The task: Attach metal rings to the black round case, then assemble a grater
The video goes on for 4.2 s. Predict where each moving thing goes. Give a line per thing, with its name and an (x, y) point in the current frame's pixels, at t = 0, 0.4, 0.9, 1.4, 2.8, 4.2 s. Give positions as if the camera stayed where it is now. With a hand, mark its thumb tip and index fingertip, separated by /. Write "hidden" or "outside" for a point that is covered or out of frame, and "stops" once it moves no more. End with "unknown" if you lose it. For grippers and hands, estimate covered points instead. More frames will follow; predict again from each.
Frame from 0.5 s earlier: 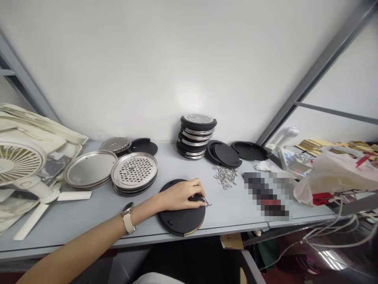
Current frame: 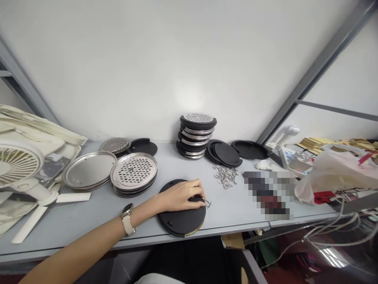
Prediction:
left hand: (206, 206)/(206, 202) (205, 204)/(206, 204) (204, 200)/(204, 201) (205, 209)/(208, 195) (204, 208)/(206, 199) (204, 208)/(206, 199)

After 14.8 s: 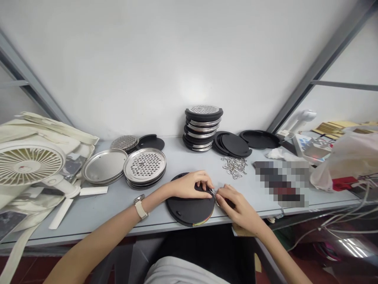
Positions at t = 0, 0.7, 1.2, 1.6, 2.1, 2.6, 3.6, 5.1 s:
small silver metal hook clip: (214, 192) (214, 192) (215, 200) (220, 257) hidden hidden (212, 189) (214, 191)
left hand: (210, 198)/(214, 191) (210, 199)/(213, 190) (210, 199)/(213, 192) (211, 198)/(213, 191) (210, 198)/(212, 191) (210, 198)/(211, 192) (211, 191)/(212, 189) (213, 187)/(214, 188)
right hand: (217, 196)/(225, 207) (218, 195)/(222, 207) (216, 195)/(219, 205) (215, 195)/(216, 201) (215, 267)/(215, 267) (212, 266)/(208, 265) (224, 192)/(217, 191) (219, 195)/(214, 199)

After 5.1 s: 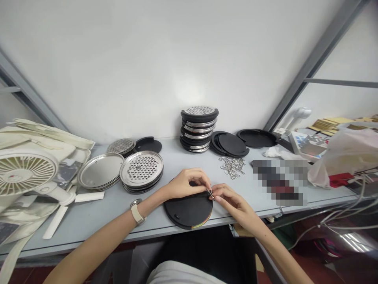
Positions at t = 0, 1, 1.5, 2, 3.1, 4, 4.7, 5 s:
left hand: (210, 189)/(211, 190) (212, 200)/(215, 182) (211, 200)/(212, 189) (209, 191)/(210, 192) (208, 198)/(217, 194) (211, 201)/(216, 195) (210, 199)/(215, 198) (209, 199)/(213, 198)
right hand: (217, 197)/(212, 201) (219, 193)/(220, 200) (216, 195)/(219, 198) (216, 195)/(216, 195) (215, 194)/(217, 202) (216, 199)/(219, 206) stops

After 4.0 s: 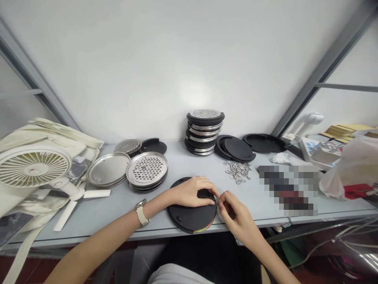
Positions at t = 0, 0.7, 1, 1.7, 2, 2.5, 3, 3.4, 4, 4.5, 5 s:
left hand: (215, 204)/(220, 199) (213, 202)/(219, 202) (213, 203)/(217, 201) (213, 196)/(217, 197) (214, 195)/(220, 197) (217, 209)/(216, 200) (216, 204)/(217, 197) (216, 205)/(217, 196) (212, 202)/(217, 197) stops
right hand: (220, 203)/(223, 210) (219, 202)/(220, 210) (222, 203)/(221, 210) (226, 203)/(224, 213) (218, 200)/(216, 201) (217, 200)/(217, 204) (218, 201)/(220, 207) (218, 201)/(220, 209) stops

